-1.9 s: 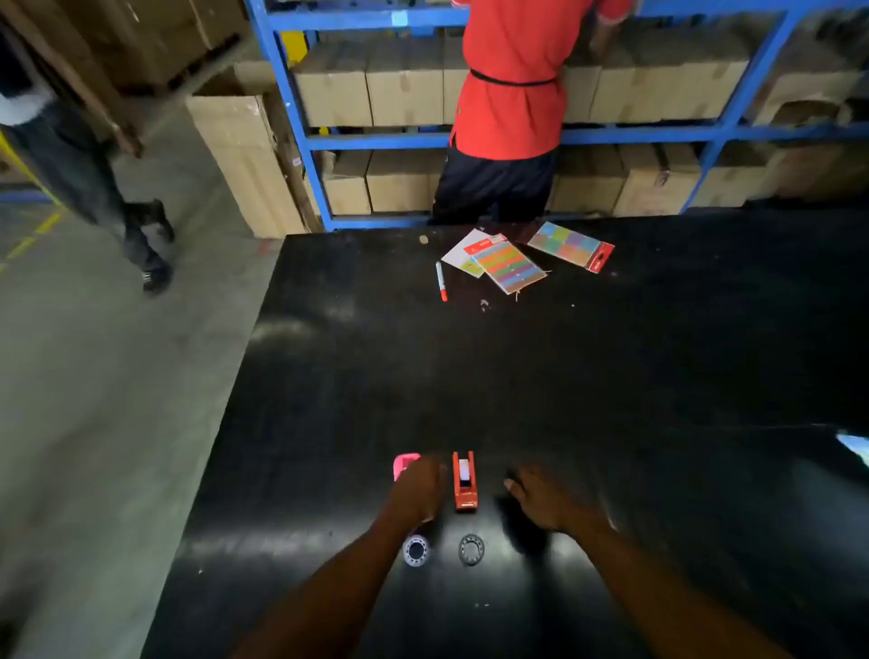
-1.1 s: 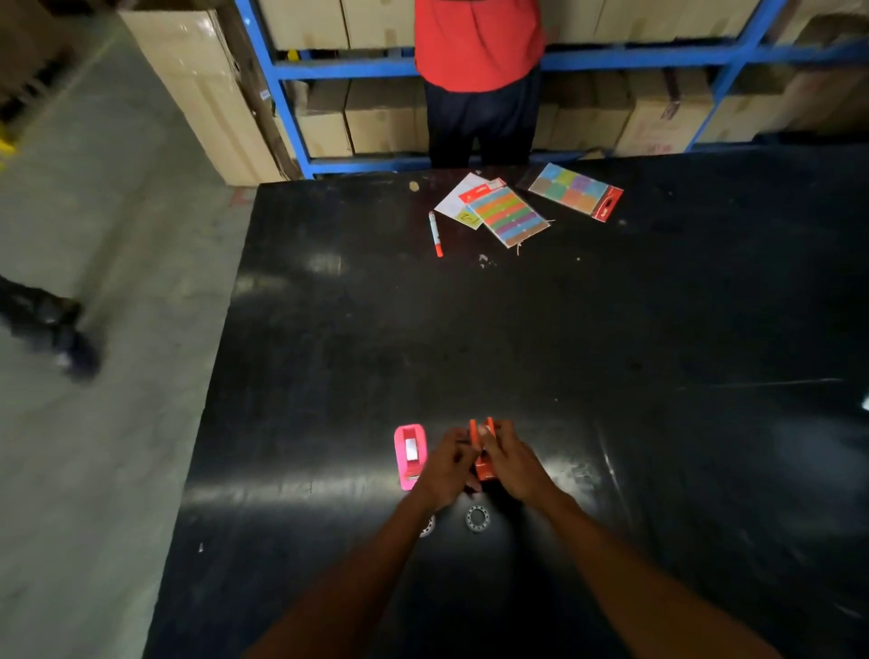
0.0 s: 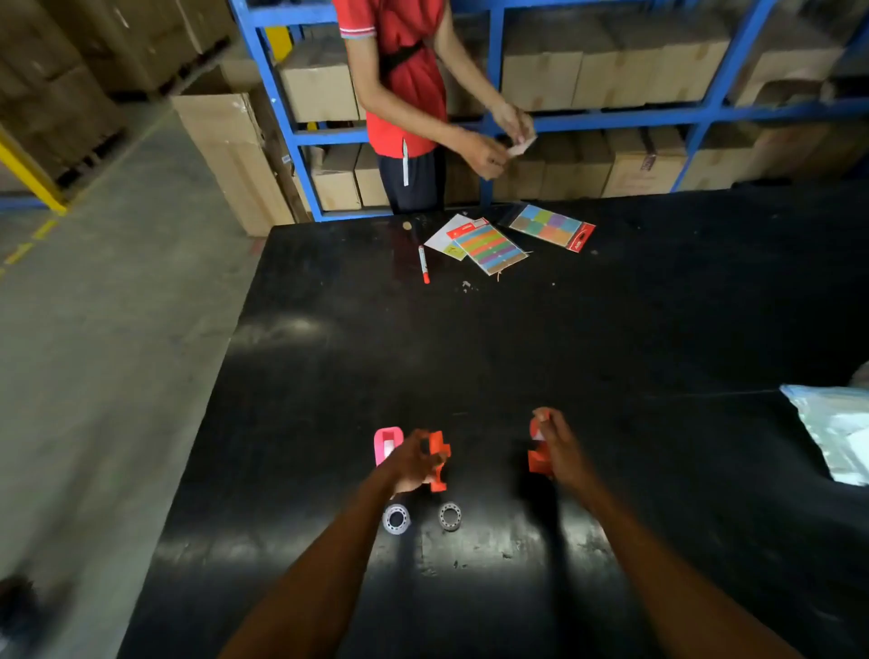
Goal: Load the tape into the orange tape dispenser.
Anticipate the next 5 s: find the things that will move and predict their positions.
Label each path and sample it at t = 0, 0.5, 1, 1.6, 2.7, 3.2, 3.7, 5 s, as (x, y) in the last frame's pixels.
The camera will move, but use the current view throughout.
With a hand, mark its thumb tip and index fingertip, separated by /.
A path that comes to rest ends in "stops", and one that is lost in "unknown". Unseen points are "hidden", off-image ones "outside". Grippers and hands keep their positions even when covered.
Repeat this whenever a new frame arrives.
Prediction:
orange tape dispenser main body: (539, 448) (514, 464) (502, 475) (506, 491) (499, 520) (473, 530) (466, 514) (497, 460)
orange tape dispenser side half: (439, 461) (444, 445) (435, 448) (435, 448) (435, 448) (435, 448) (435, 448) (465, 442)
small clear tape roll: (449, 516) (449, 516) (449, 516) (449, 516) (452, 517) (454, 512) (460, 490) (494, 443)
small white tape roll: (536, 428) (511, 447) (499, 456) (471, 465) (489, 516) stops
left hand: (442, 462)/(435, 449) (453, 454)/(431, 432) (463, 447)/(466, 434) (472, 477)/(468, 461) (455, 539)/(445, 510) (460, 528)/(453, 497) (464, 504)/(462, 482) (473, 437)/(466, 422)
right hand: (537, 418)/(528, 420) (517, 431)/(501, 428) (505, 440)/(490, 437) (512, 453)/(498, 451) (500, 484)/(490, 475) (465, 500)/(459, 482) (469, 480)/(453, 465) (504, 434)/(490, 423)

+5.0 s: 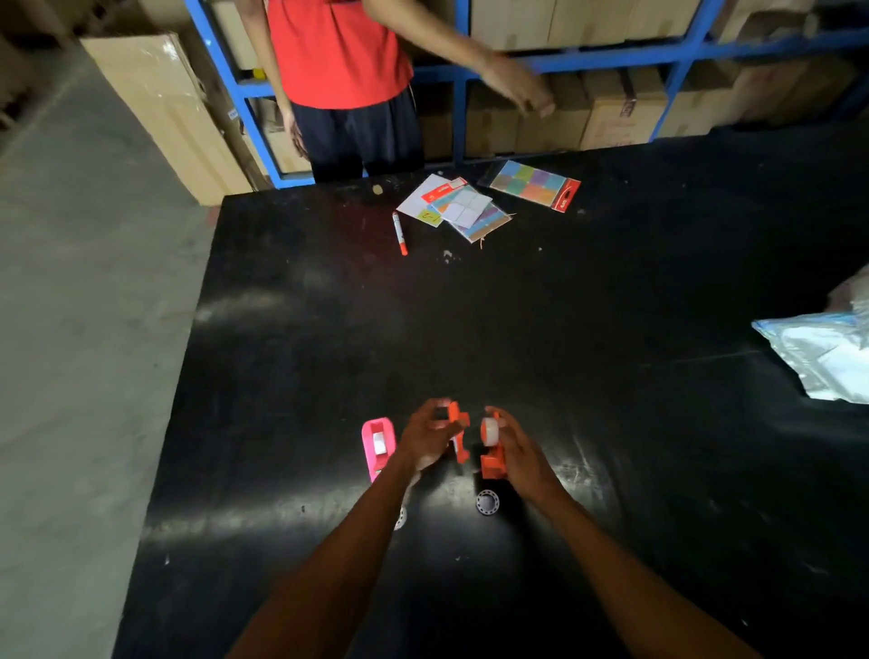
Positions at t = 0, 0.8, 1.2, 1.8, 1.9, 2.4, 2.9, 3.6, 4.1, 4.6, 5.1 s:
orange tape dispenser main body: (494, 451) (480, 455) (473, 455) (468, 452) (464, 451) (460, 449) (459, 440) stops
orange tape dispenser side half: (458, 432) (465, 460) (458, 459) (455, 454) (455, 451) (451, 444) (448, 432) stops
small clear tape roll: (489, 431) (476, 440) (469, 439) (465, 437) (462, 438) (458, 433) (456, 421) stops
left hand: (466, 425)/(457, 409) (475, 453)/(466, 426) (467, 463)/(460, 427) (464, 459)/(452, 434) (463, 459)/(458, 444) (457, 456)/(466, 437) (449, 444)/(459, 430) (448, 447)/(441, 409) stops
right hand: (499, 422)/(482, 410) (485, 426)/(467, 412) (480, 425)/(461, 413) (471, 428)/(463, 400) (473, 432)/(468, 402) (465, 426)/(460, 422) (464, 411)/(459, 407) (456, 421)/(456, 424) (461, 424)/(465, 432) (464, 471)/(460, 464) (462, 476)/(460, 466)

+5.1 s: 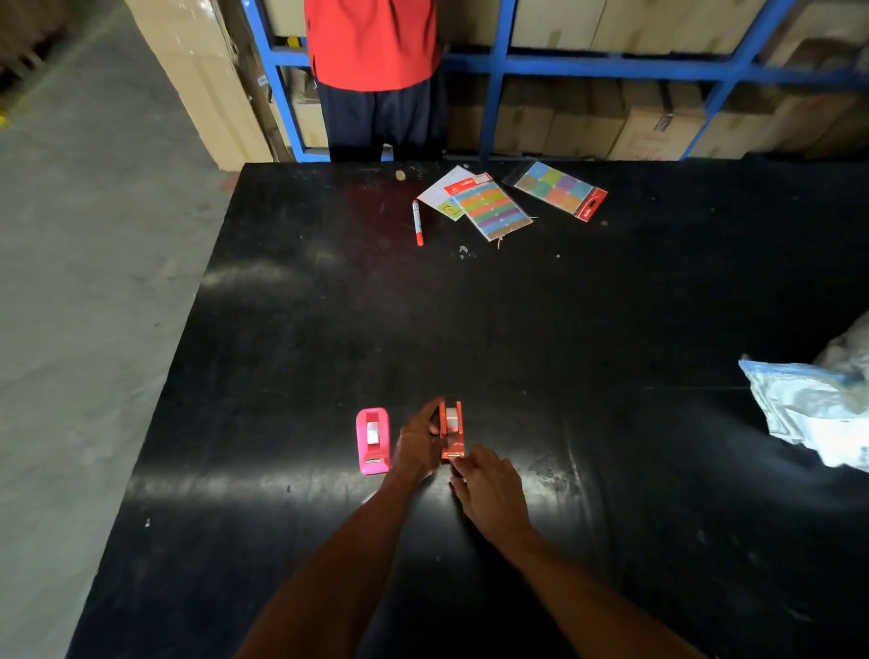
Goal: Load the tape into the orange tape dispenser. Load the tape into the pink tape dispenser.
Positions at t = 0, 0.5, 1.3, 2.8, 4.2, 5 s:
small clear tape roll: (378, 506) (378, 506) (378, 506) (378, 506) (377, 508) (362, 487)
small white tape roll: (372, 433) (372, 433) (372, 433) (358, 451) hidden hidden
left hand: (450, 443)/(442, 404) (460, 460)/(445, 419) (342, 479)/(338, 430) (352, 448)/(360, 442) (339, 496)/(340, 488) (344, 499)/(348, 490)
right hand: (455, 477)/(454, 465) (462, 471)/(456, 473) (385, 446)/(382, 429) (340, 453)/(353, 446) (360, 527)/(376, 486) (357, 508)/(355, 476)

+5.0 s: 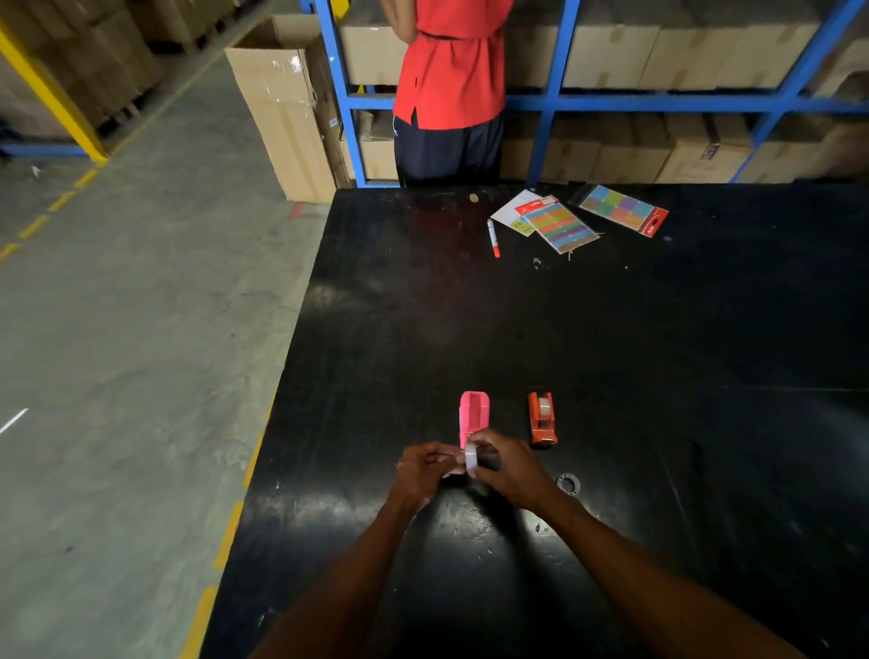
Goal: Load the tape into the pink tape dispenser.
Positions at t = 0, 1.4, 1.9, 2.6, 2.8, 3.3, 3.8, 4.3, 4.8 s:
small clear tape roll: (471, 458) (475, 409) stops
left hand: (457, 466)/(459, 460) (481, 450)/(457, 386) (484, 444)/(471, 392) (474, 432)/(462, 389) (466, 419)/(459, 391) (468, 417)/(467, 389) (466, 418)/(465, 391) (470, 417)/(457, 388) (498, 458)/(497, 449)
right hand: (473, 472)/(468, 446) (472, 418)/(475, 403) (474, 415)/(475, 400) (478, 398)/(475, 403) (478, 399)/(476, 403) (479, 432)/(475, 436) (477, 439)/(475, 440) (485, 451)/(481, 451) (543, 480)/(544, 477)

